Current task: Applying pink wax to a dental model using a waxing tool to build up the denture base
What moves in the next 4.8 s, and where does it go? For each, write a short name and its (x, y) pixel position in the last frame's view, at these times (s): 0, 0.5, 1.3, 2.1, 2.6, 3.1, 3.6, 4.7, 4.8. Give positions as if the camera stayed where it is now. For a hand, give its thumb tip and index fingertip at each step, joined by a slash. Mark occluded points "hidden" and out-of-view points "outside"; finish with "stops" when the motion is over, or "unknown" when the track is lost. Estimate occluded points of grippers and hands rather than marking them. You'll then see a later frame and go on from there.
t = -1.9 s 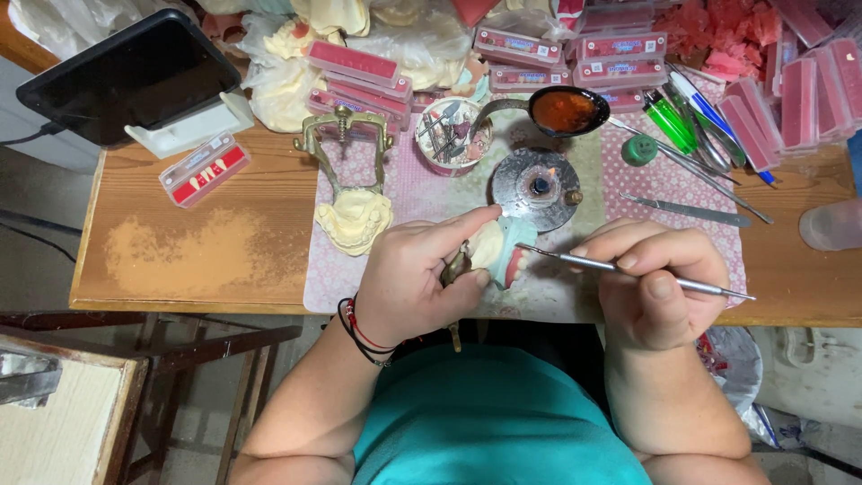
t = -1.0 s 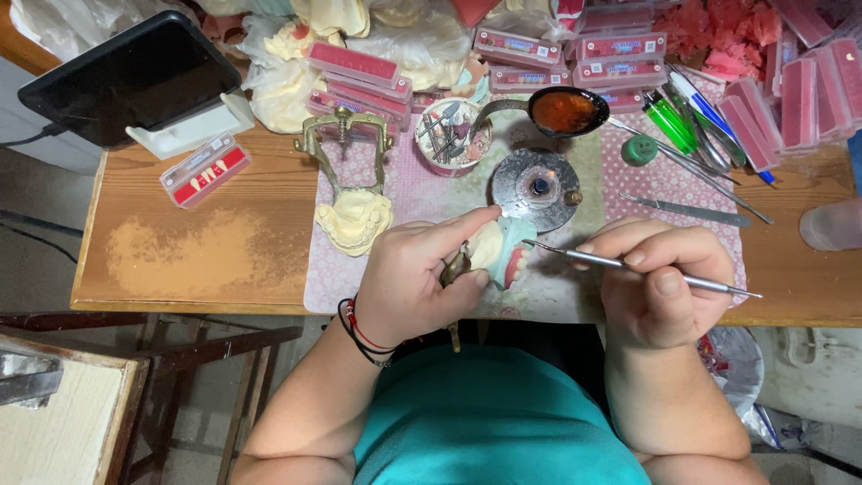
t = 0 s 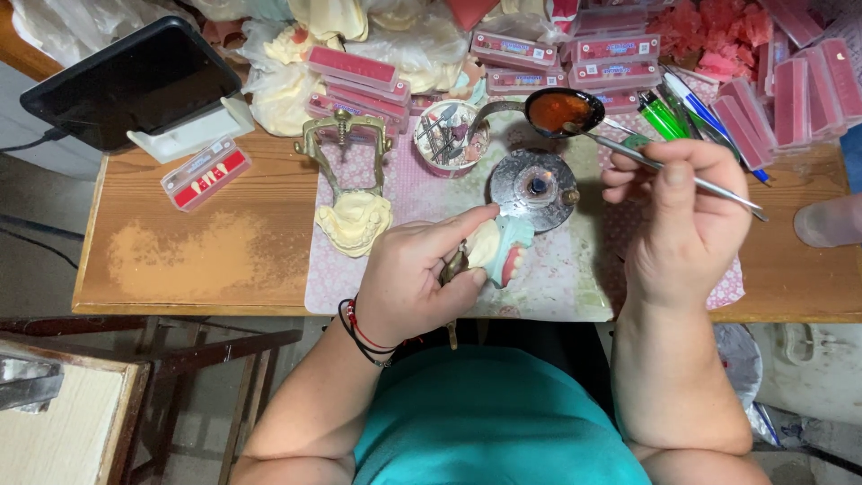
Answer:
silver metal waxing tool: (665, 170) (641, 254) (634, 262) stops
right hand: (674, 162)/(659, 153) (666, 256)/(639, 250) (652, 265)/(630, 260) (657, 262)/(636, 253) (651, 266)/(637, 251) (649, 267)/(637, 252) (649, 269)/(639, 252) (658, 267)/(635, 255) (661, 265)/(638, 254)

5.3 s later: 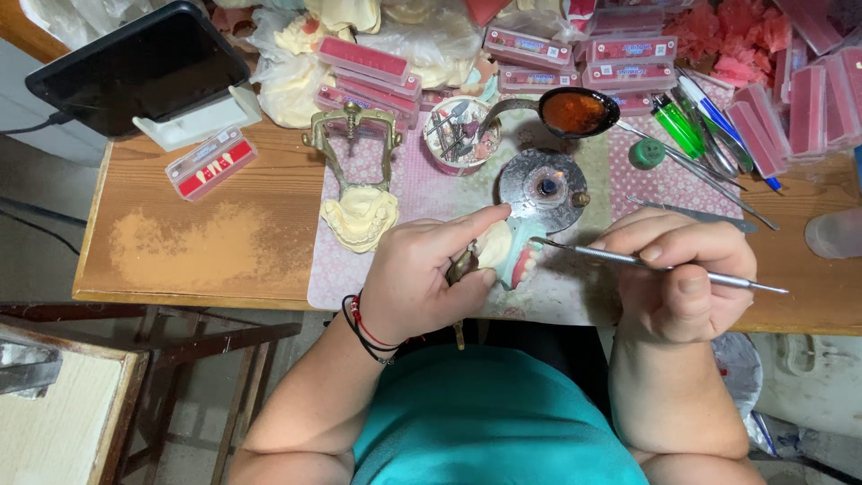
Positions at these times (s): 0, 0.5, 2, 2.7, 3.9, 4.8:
silver metal waxing tool: (659, 265) (660, 268) (659, 267) (683, 164) (673, 253) (652, 264)
right hand: (686, 269)/(656, 260) (689, 275)/(656, 264) (683, 273)/(657, 260) (693, 161)/(681, 150) (715, 260)/(673, 250) (679, 271)/(645, 264)

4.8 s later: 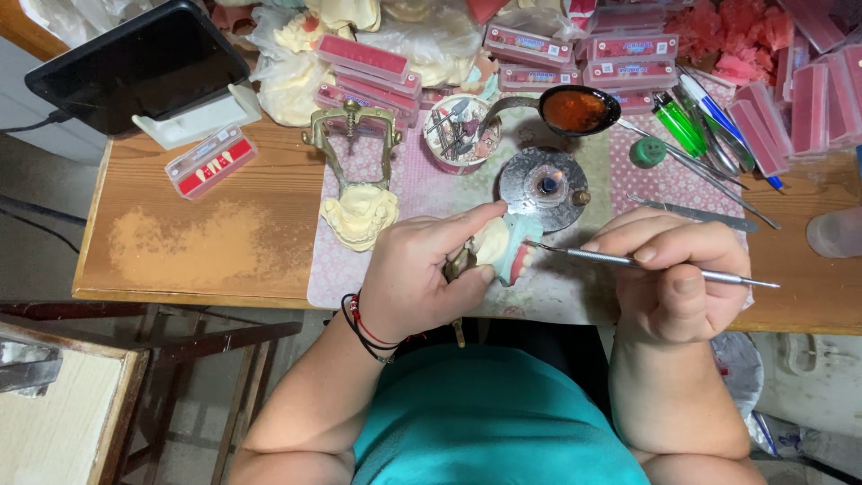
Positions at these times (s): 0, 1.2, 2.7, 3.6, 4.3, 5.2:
right hand: (679, 271)/(646, 263) (686, 266)/(657, 257) (695, 256)/(665, 249) (682, 262)/(656, 248) (679, 273)/(656, 253) (677, 274)/(656, 260)

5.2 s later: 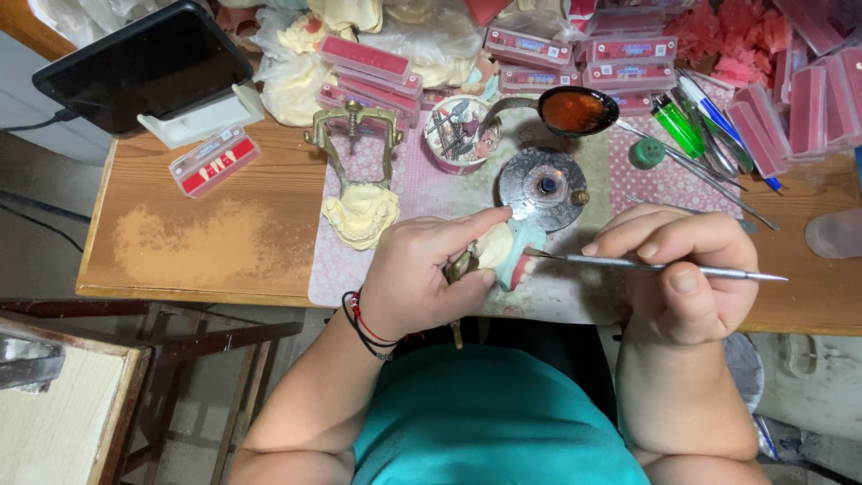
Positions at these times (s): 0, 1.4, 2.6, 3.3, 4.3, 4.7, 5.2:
silver metal waxing tool: (656, 265) (667, 263) (686, 161) (662, 269) (647, 271) (649, 269) (652, 266)
right hand: (674, 272)/(654, 258) (694, 269)/(663, 256) (692, 145)/(671, 145) (705, 288)/(655, 265) (685, 284)/(642, 268) (689, 282)/(645, 267) (690, 280)/(645, 262)

